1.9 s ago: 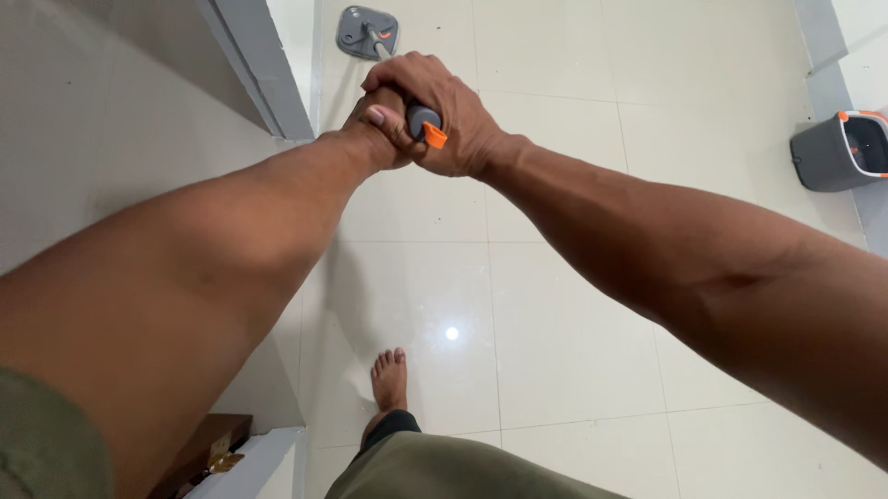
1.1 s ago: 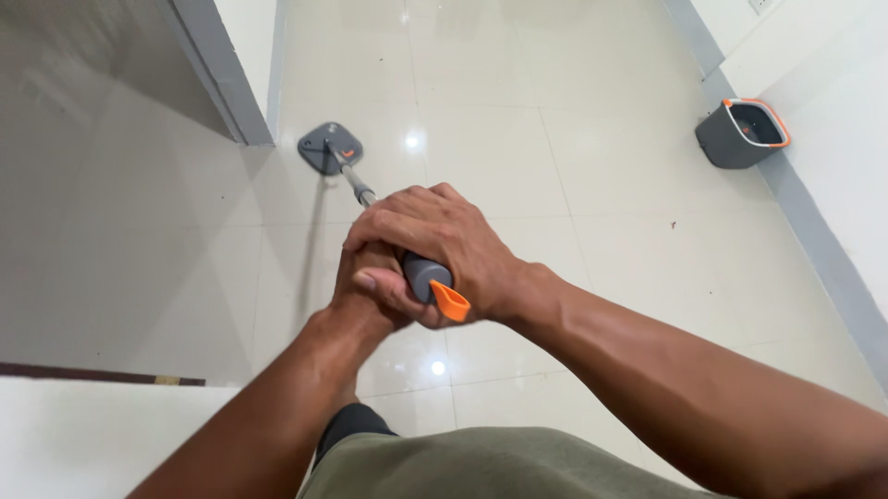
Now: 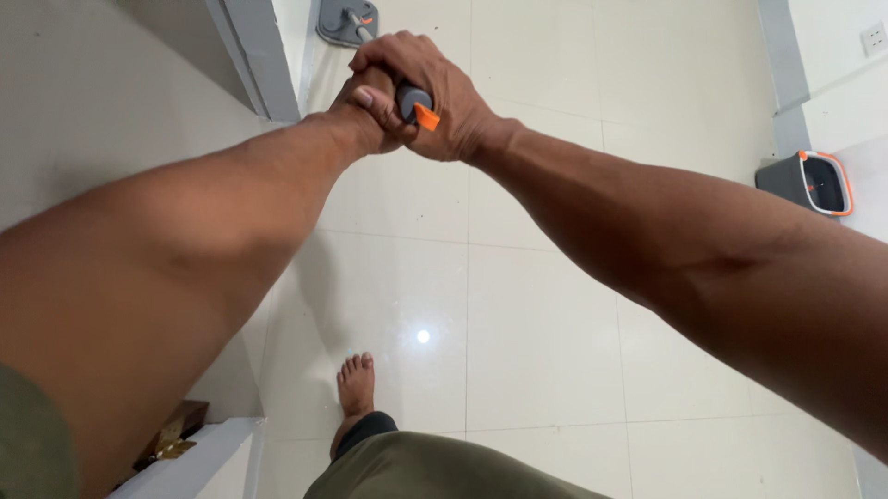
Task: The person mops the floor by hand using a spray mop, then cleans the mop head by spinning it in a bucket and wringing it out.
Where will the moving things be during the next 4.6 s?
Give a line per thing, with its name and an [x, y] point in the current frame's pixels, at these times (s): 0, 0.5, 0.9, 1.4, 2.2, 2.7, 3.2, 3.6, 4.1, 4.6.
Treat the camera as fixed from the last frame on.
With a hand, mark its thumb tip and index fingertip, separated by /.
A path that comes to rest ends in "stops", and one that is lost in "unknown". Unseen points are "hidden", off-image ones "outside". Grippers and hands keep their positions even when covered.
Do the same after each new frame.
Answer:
gray flat mop with orange loop: [365, 36] [354, 35] [380, 29] [385, 39] [358, 32] [360, 33] [378, 30] [362, 49] [400, 87] [352, 37]
left hand: [416, 125]/[413, 112] [410, 132]/[416, 89] [458, 132]/[454, 111] [466, 129]/[458, 96] [401, 120]/[407, 86] [425, 94]/[429, 59] [446, 99]/[447, 50] [434, 96]/[429, 45] [412, 115]/[406, 80] [417, 112]/[423, 60]
right hand: [361, 102]/[360, 71] [333, 108]/[338, 74] [373, 103]/[370, 75] [384, 99]/[377, 84] [339, 116]/[342, 80] [343, 102]/[344, 75] [372, 87]/[368, 72] [359, 114]/[359, 85] [355, 91]/[361, 53] [336, 98]/[341, 69]

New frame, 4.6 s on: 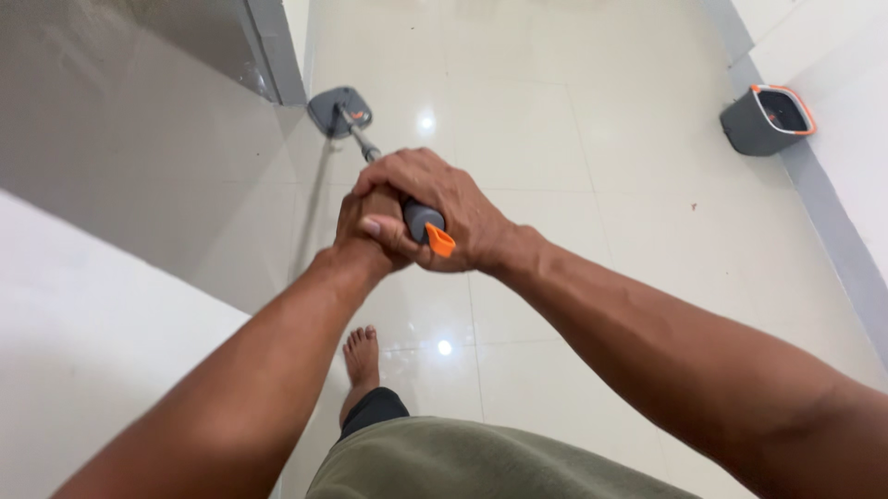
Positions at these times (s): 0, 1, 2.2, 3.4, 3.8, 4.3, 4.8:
gray flat mop with orange loop: [369, 150] [359, 149] [403, 153] [378, 153] [401, 131] [402, 149] [394, 156]
left hand: [442, 194]/[440, 143] [447, 212]/[454, 210] [490, 222]/[476, 187] [466, 235]/[464, 205] [484, 269]/[494, 230] [470, 233]/[473, 208] [449, 222]/[460, 208]
right hand: [363, 228]/[363, 193] [355, 225]/[352, 203] [409, 218]/[381, 180] [372, 231]/[369, 192] [399, 226]/[383, 189] [389, 225]/[387, 202] [383, 239]/[378, 203]

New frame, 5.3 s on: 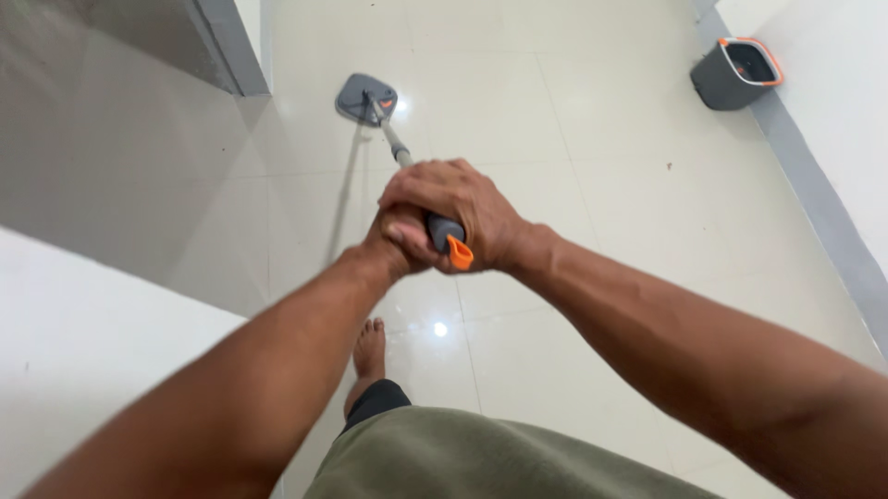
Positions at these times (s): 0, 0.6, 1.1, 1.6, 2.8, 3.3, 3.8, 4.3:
gray flat mop with orange loop: [400, 152] [419, 151] [407, 129] [392, 126] [400, 152] [393, 140] [388, 159] [395, 149]
left hand: [481, 225]/[481, 202] [500, 254]/[495, 225] [476, 217]/[470, 197] [467, 218]/[463, 201] [476, 223]/[471, 206] [466, 205]/[464, 196] [469, 240]/[472, 239] [483, 239]/[490, 207]
right hand: [394, 237]/[390, 207] [428, 216]/[415, 199] [394, 207]/[397, 180] [387, 210]/[388, 180] [402, 208]/[395, 187] [394, 202]/[392, 178] [388, 237]/[381, 208] [413, 214]/[392, 191]

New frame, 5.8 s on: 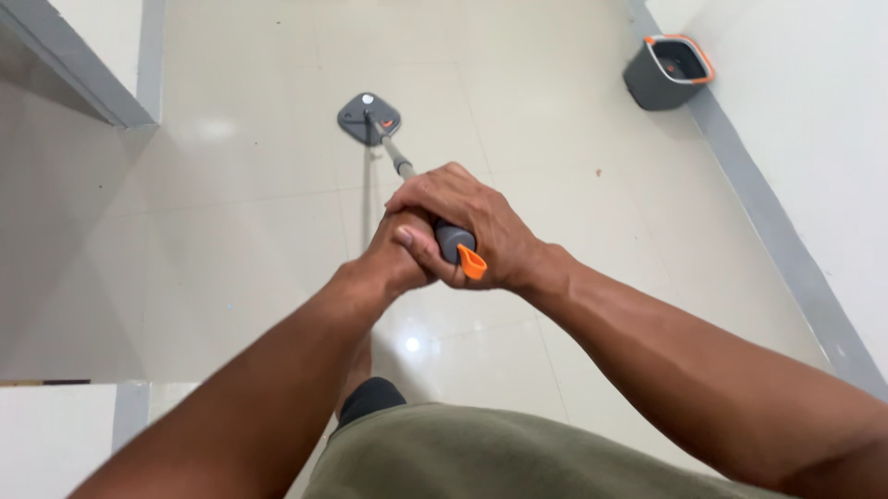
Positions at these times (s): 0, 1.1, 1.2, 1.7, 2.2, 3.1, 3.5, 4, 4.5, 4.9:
gray flat mop with orange loop: [401, 165] [407, 153] [399, 141] [406, 151] [399, 168] [401, 163] [394, 153] [401, 166] [408, 166] [406, 159]
left hand: [478, 238]/[473, 199] [474, 202]/[467, 183] [467, 189]/[463, 175] [472, 184]/[473, 172] [477, 238]/[470, 202] [470, 214]/[469, 195] [458, 207]/[461, 190] [482, 241]/[480, 214] [477, 255]/[475, 232] [482, 242]/[477, 211]
right hand: [401, 238]/[396, 209] [409, 209]/[404, 190] [403, 205]/[397, 183] [405, 210]/[402, 186] [410, 220]/[402, 196] [394, 215]/[393, 199] [390, 216]/[387, 192] [404, 232]/[397, 207] stops

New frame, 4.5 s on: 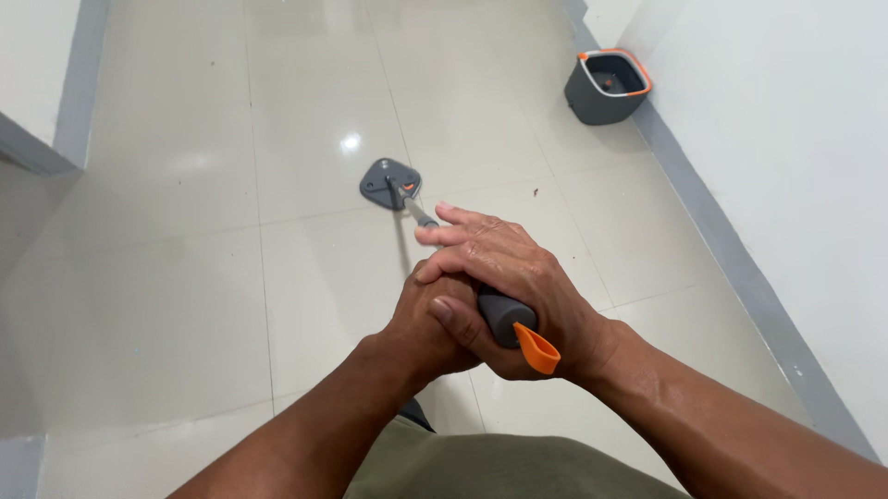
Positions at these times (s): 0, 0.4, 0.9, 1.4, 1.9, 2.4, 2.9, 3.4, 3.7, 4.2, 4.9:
gray flat mop with orange loop: [423, 220] [420, 214] [401, 205] [414, 219] [430, 220] [426, 219] [394, 224] [409, 239] [418, 238] [409, 223] [382, 226]
left hand: [512, 314]/[506, 285] [519, 300]/[509, 263] [493, 242]/[498, 236] [511, 287]/[506, 278] [520, 318]/[505, 289] [506, 294]/[498, 261] [472, 259]/[479, 239] [503, 308]/[492, 270] [511, 332]/[496, 293] [506, 331]/[493, 301] [462, 261]/[474, 249]
right hand: [431, 309]/[422, 283] [429, 306]/[420, 283] [414, 287]/[406, 261] [426, 306]/[416, 268] [448, 307]/[432, 270] [434, 302]/[425, 280] [405, 313]/[401, 289] [419, 331]/[409, 296] [438, 331]/[424, 295] [440, 328]/[422, 296] [391, 311]/[387, 285]

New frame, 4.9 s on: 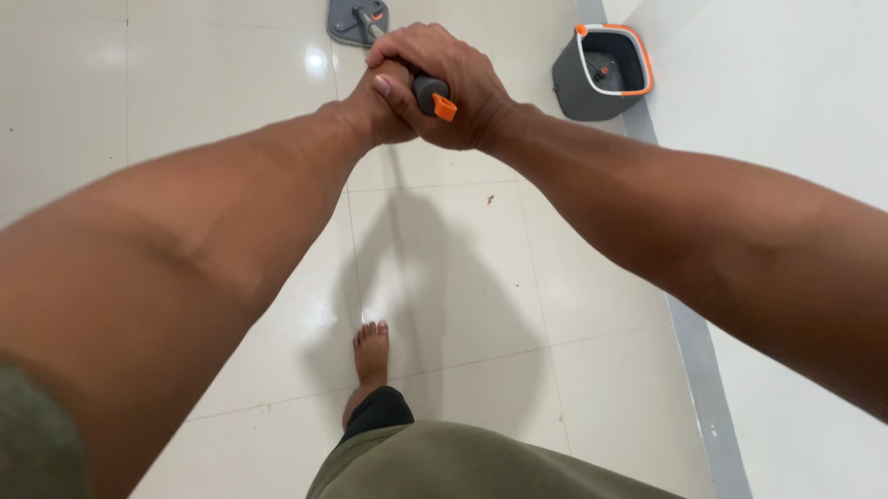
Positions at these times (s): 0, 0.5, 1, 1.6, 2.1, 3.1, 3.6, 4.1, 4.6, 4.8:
gray flat mop with orange loop: [379, 33] [402, 32] [411, 45] [380, 9] [394, 45] [394, 54] [414, 58] [399, 39] stops
left hand: [439, 111]/[452, 105] [467, 145]/[467, 114] [462, 163]/[458, 154] [461, 152]/[458, 132] [450, 151]/[447, 128] [461, 150]/[462, 123] [452, 133]/[450, 116] [463, 151]/[462, 142] [469, 155]/[468, 123] [463, 160]/[459, 139]
right hand: [376, 86]/[376, 66] [391, 97]/[391, 70] [403, 90]/[400, 64] [372, 75]/[364, 50] [384, 106]/[383, 80] [399, 116]/[389, 84] [377, 62]/[368, 38] [388, 110]/[386, 75] [403, 93]/[398, 64] [400, 93]/[392, 65]

